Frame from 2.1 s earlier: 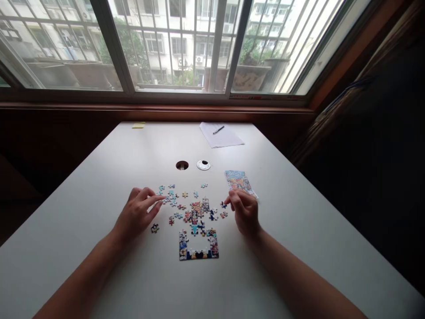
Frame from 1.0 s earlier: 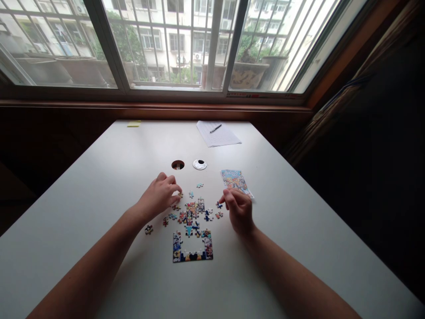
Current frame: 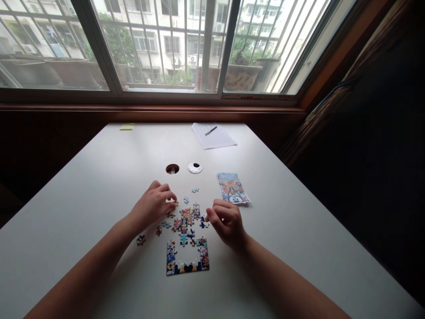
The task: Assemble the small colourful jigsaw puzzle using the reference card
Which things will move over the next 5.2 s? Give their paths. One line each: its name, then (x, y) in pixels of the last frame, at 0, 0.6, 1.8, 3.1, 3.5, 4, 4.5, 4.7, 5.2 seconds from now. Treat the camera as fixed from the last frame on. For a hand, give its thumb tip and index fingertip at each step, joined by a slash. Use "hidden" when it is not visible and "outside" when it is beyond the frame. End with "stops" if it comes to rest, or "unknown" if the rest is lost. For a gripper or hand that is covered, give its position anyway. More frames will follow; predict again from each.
left hand: (175, 204)/(177, 203) (178, 208)/(179, 205) (166, 213)/(171, 214) (173, 212)/(174, 213) (173, 212)/(174, 211) (174, 211)/(174, 210) (173, 213)/(175, 211) (173, 211)/(174, 212) (173, 210)/(178, 213)

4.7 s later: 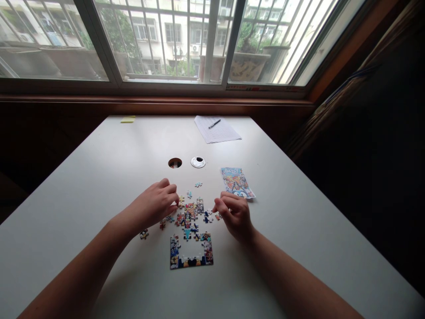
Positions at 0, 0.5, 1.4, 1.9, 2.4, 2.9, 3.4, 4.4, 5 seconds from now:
orange-red jigsaw piece: (179, 207) (178, 208) (179, 209) (179, 210) (177, 210) (178, 210) (177, 210) (172, 204) (172, 201)
left hand: (176, 206)/(177, 206) (176, 204)/(181, 208) (177, 206)/(177, 209) (176, 207)/(174, 210) (175, 211)/(173, 214) (174, 209)/(174, 212) (175, 209)/(179, 206) (171, 205)/(173, 204) (157, 189)/(159, 186)
right hand: (217, 199)/(216, 216) (217, 200)/(216, 216) (214, 201)/(213, 216) (214, 201)/(213, 217) (213, 201)/(213, 217) (213, 201)/(213, 216) (213, 201)/(213, 216) (214, 200)/(213, 216) (236, 185)/(228, 198)

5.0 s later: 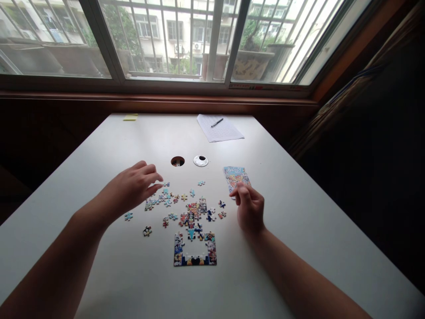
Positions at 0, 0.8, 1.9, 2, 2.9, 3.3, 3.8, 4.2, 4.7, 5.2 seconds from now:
orange-red jigsaw piece: (175, 199) (175, 199) (175, 199) (175, 199) (175, 199) (175, 197) (174, 196) (177, 199) (186, 203) (188, 201)
left hand: (161, 187)/(163, 184) (132, 186)/(132, 182) (137, 195)/(141, 192) (136, 195)/(140, 191) (170, 201)/(176, 194) (175, 202)/(180, 198) (175, 201)/(178, 197) (176, 200)/(176, 204) (184, 205)/(189, 204) (185, 203)/(188, 205)

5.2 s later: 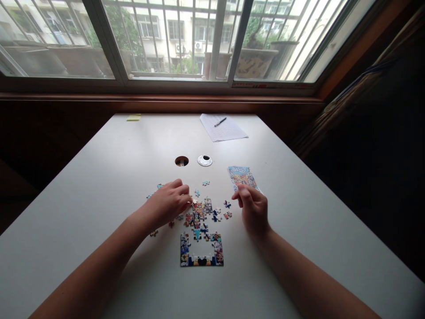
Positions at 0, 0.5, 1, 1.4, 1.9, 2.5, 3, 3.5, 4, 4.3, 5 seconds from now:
orange-red jigsaw piece: (193, 201) (196, 202) (198, 203) (197, 202) (201, 203) (203, 207) (204, 204) (189, 207) (191, 207) (188, 205) (159, 212)
left hand: (190, 203)/(193, 205) (188, 200)/(189, 203) (194, 204)/(194, 204) (193, 199)/(193, 201) (198, 201)/(196, 206) (201, 205)/(199, 212) (203, 203)/(199, 207) (190, 200)/(186, 204) (191, 201)/(187, 205) (188, 200)/(184, 203) (159, 208)/(156, 209)
right hand: (241, 186)/(234, 200) (240, 186)/(234, 201) (240, 186)/(234, 201) (240, 186)/(234, 201) (213, 206)/(209, 201) (212, 210)/(208, 208) (214, 208)/(212, 207) (213, 206)/(211, 207) (213, 207)/(211, 206) (213, 207)/(212, 207) (219, 199)/(217, 203)

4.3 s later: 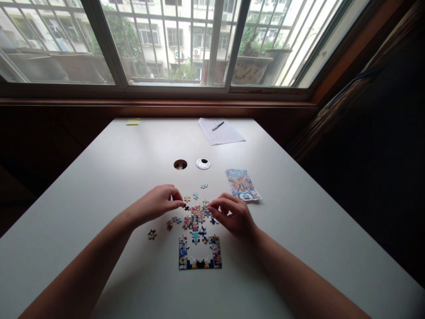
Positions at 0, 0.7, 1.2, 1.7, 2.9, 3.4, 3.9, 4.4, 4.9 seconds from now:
orange-red jigsaw piece: (187, 208) (158, 215) (158, 215) (157, 218) (156, 217) hidden hidden hidden hidden
left hand: (187, 203)/(183, 206) (158, 211)/(155, 212) (158, 212)/(156, 213) (160, 214)/(156, 215) (157, 208)/(154, 210) (176, 213)/(172, 212) (175, 214)/(171, 212) (175, 212)/(171, 211) (166, 223)/(174, 224)
right hand: (211, 209)/(210, 209) (217, 202)/(215, 206) (217, 202)/(216, 206) (217, 201)/(216, 206) (210, 215)/(209, 217) (207, 221)/(206, 224) (207, 220)/(206, 223) stops

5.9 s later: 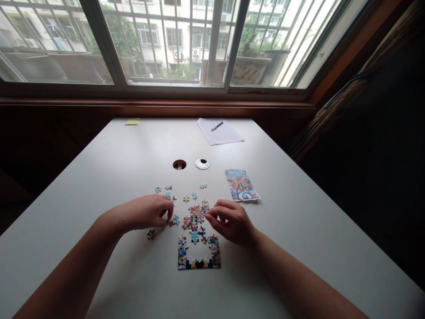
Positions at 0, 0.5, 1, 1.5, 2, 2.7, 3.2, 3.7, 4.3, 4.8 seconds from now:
left hand: (164, 222)/(169, 224) (166, 225)/(171, 227) (168, 223)/(172, 225) (171, 219)/(173, 220) (172, 223)/(174, 223) (172, 224)/(174, 224) (172, 224)/(173, 223) (173, 223)/(173, 223) (173, 222)/(174, 222) (175, 219)/(175, 220)

